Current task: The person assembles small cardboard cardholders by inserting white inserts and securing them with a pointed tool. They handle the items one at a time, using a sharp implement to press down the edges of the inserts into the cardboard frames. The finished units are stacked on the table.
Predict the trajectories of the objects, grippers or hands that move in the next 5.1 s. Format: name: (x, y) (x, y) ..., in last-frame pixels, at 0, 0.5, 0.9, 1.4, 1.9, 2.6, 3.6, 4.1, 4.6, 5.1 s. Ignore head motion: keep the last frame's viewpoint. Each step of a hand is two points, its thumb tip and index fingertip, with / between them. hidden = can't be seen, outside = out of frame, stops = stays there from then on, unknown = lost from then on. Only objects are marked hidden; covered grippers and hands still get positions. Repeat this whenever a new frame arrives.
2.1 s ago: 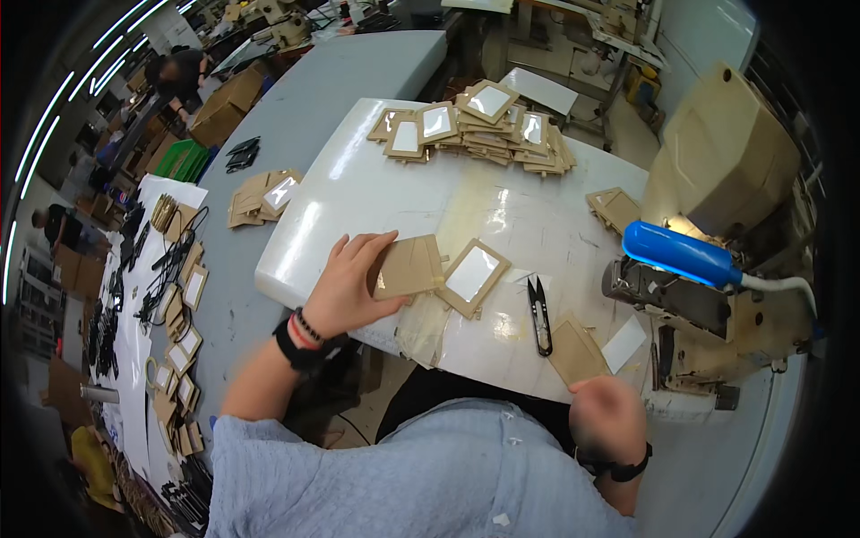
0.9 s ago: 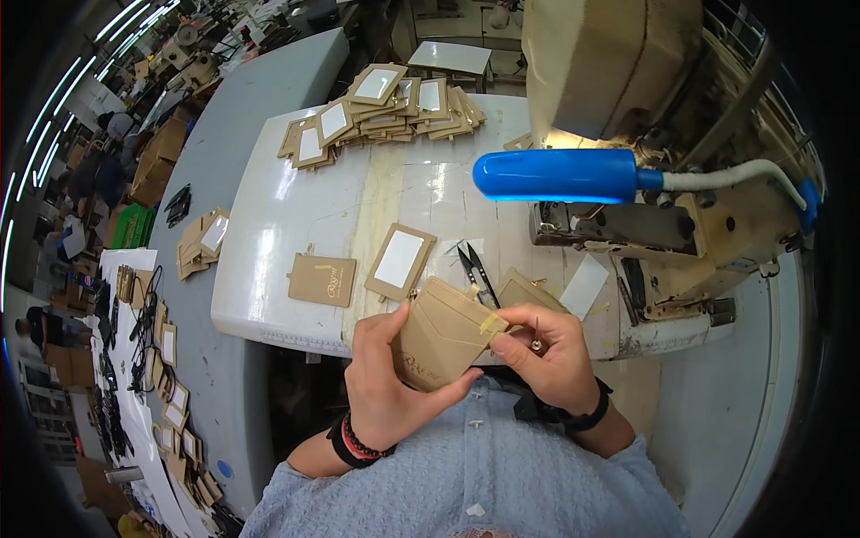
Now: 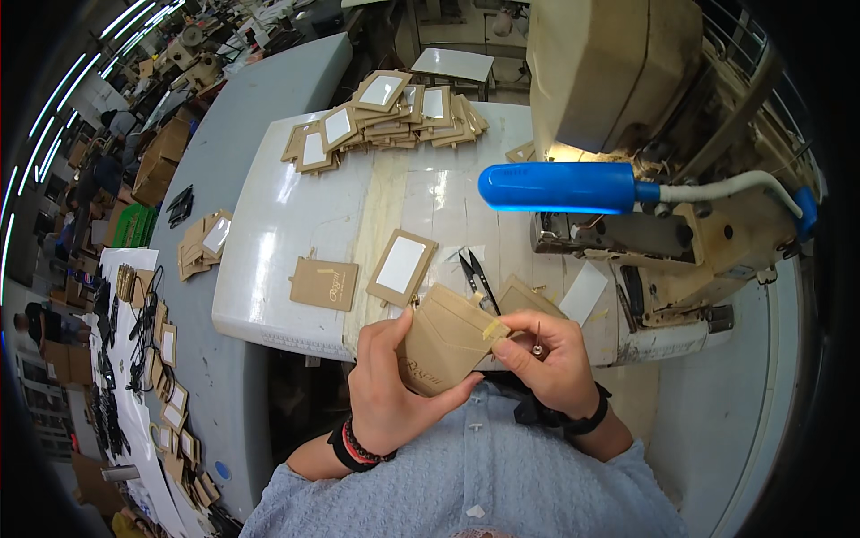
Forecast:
tan cardholder: (447, 339) (446, 340) (447, 339) (454, 339) (459, 340) (195, 242) stops
tan cardholder: (324, 282) (324, 282) (324, 282) (324, 282) (324, 282) (324, 282) (334, 289) (341, 308) (463, 369) (474, 380)
left hand: (467, 378)/(410, 310) (468, 377)/(409, 311) (468, 377)/(410, 308) (473, 382)/(425, 309) (474, 385)/(431, 310) (205, 252)/(173, 246) (340, 307)/(327, 247) (355, 337)/(321, 278) (461, 404)/(437, 327) (475, 422)/(443, 328)
right hand: (501, 349)/(488, 329) (500, 349)/(489, 328) (499, 347)/(490, 328) (502, 350)/(492, 329) (503, 350)/(499, 333) (551, 326)/(544, 322) (546, 344)/(541, 338) (536, 344)/(528, 337) (514, 358)/(507, 353) (527, 362)/(519, 361)

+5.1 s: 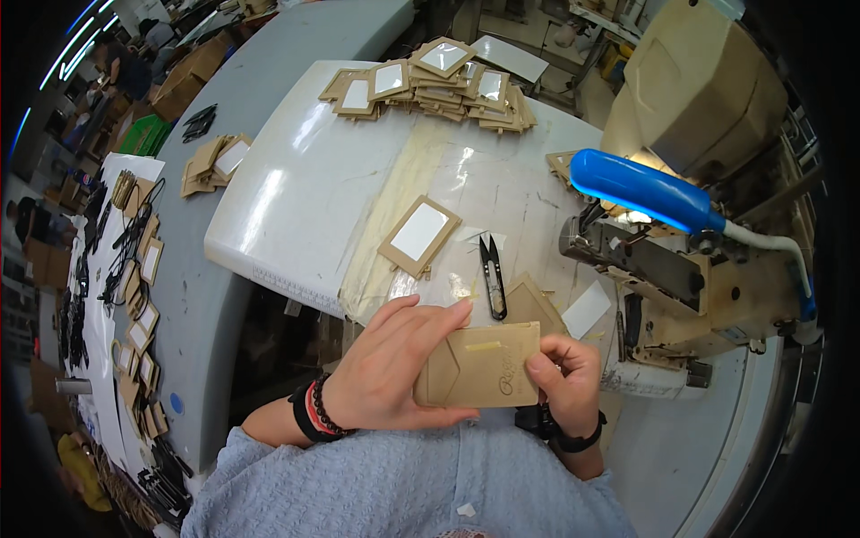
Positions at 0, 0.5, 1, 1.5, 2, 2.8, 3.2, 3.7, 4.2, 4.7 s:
tan cardholder: (480, 366) (480, 365) (477, 368) (473, 369) (471, 368) (465, 370) (234, 201) (199, 163) (191, 156) (191, 156)
tan cardholder with white window: (419, 234) (419, 234) (419, 234) (419, 234) (419, 234) (419, 234) (419, 234) (419, 234) (422, 234) (409, 267)
left hand: (467, 409)/(466, 304) (472, 407)/(487, 319) (470, 410)/(496, 338) (467, 414)/(481, 350) (466, 414)/(481, 349) (462, 413)/(475, 350) (265, 222)/(231, 193) (215, 154)/(194, 161) (432, 279)/(401, 209) (411, 302)/(386, 223)
right hand: (530, 360)/(520, 358) (531, 355)/(523, 356) (530, 358)/(521, 359) (525, 360)/(517, 361) (523, 361)/(514, 359) (519, 360)/(511, 359) (581, 335)/(569, 333) (578, 347)/(569, 348) (560, 352)/(551, 347) (550, 338)/(541, 336)

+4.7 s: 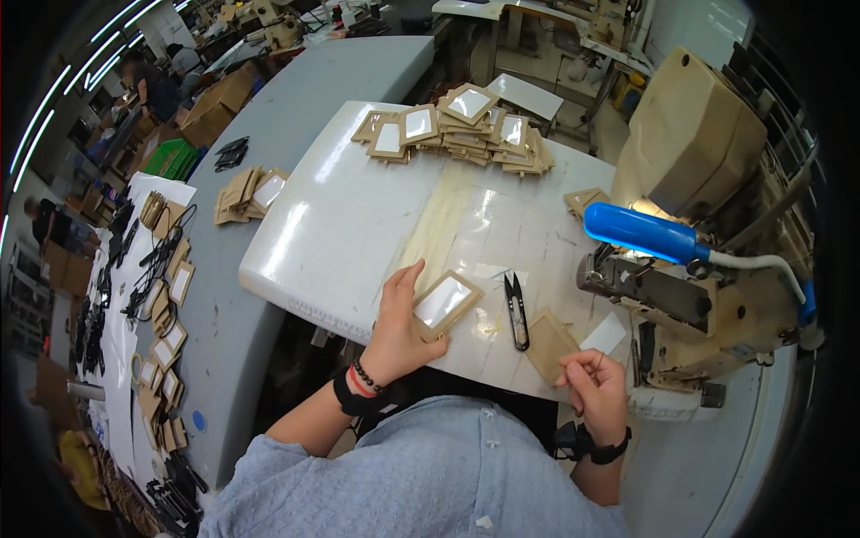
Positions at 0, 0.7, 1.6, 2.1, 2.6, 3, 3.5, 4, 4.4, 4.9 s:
tan cardholder with white window: (442, 303) (477, 364) (498, 357) (480, 368) (478, 382) (475, 372) (473, 381) stops
wooden-handled awl: hidden hidden (569, 368) (560, 392) (541, 396) (537, 396) (532, 395) (517, 395) (517, 387) (518, 385)
left hand: (442, 335)/(421, 261) (460, 398)/(495, 341) (470, 383)/(448, 301) (465, 380)/(478, 362) (469, 392)/(477, 365) (461, 349)/(472, 334) (464, 361)/(470, 348) stops
right hand: (569, 366)/(561, 365) (503, 364)/(512, 346) (536, 357)/(537, 346) (522, 378)/(534, 367) (515, 387)/(521, 385) (533, 377)/(531, 372) (533, 397)/(540, 391) (523, 397)/(529, 390) (520, 393)/(523, 385) (519, 393)/(514, 384)

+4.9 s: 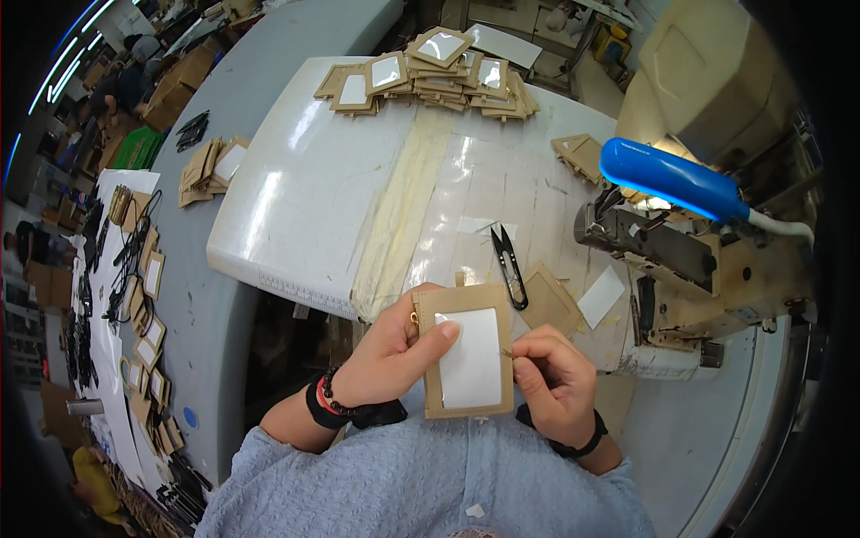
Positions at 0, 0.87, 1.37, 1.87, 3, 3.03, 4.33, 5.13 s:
tan cardholder with white window: (466, 352) (463, 354) (461, 352) hidden (457, 338) (456, 337) (460, 344) (456, 345)
wooden-handled awl: (515, 354) (510, 359) (508, 357) (504, 358) (581, 402) (588, 401) (557, 388) (553, 388)
right hand: (516, 363)/(510, 353) (512, 366)/(509, 356) (511, 364)/(508, 354) (513, 363)/(515, 354) (589, 381)/(572, 368) (594, 379)/(573, 367) (531, 384)/(511, 379) (525, 379)/(507, 379)

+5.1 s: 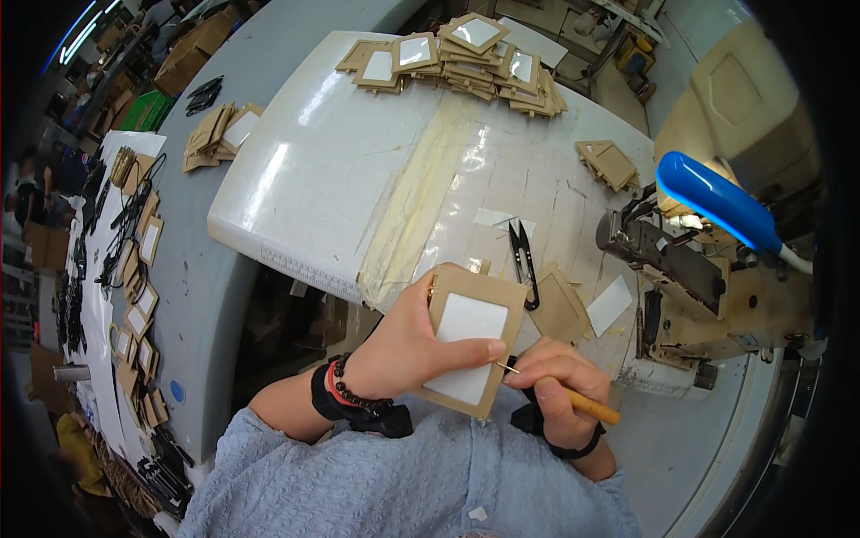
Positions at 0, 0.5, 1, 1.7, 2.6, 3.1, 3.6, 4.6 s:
wooden-handled awl: (564, 394) (566, 400) (564, 402) (564, 399) (529, 428) (559, 432) (554, 427) (541, 427)
right hand: (536, 383)/(519, 381) (541, 390)/(523, 383) (537, 392)/(518, 389) (539, 391)/(519, 386) (506, 398)/(502, 387) (528, 407)/(522, 400) (526, 403)/(516, 396) (518, 396)/(514, 387)

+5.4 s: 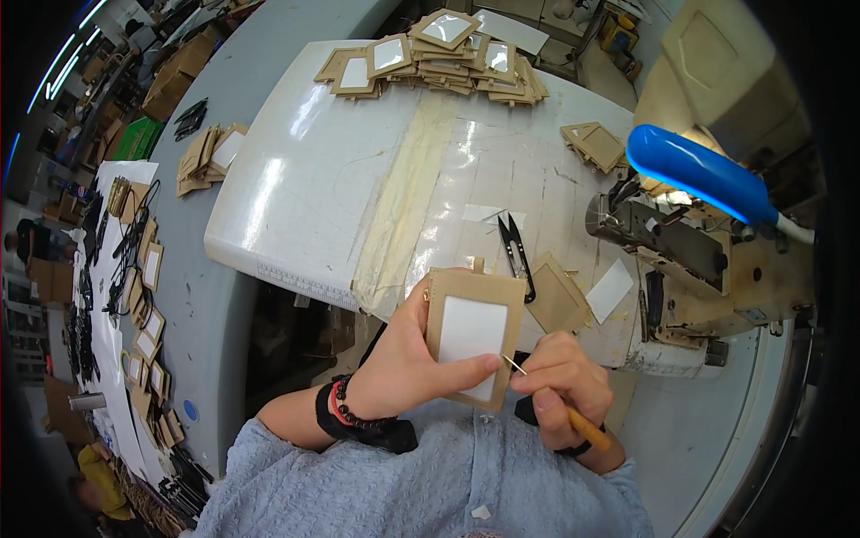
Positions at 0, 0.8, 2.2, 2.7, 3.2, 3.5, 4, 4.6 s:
wooden-handled awl: (562, 408) (544, 374) (518, 341) (517, 341) (512, 349) (510, 352) (513, 358) (509, 360)
right hand: (531, 390)/(521, 383) (545, 373)/(550, 341) (536, 353)/(524, 325) (525, 348)/(520, 330) (517, 352)/(520, 341) (513, 350)/(519, 344) (515, 358)/(517, 346) (510, 362)/(513, 351)

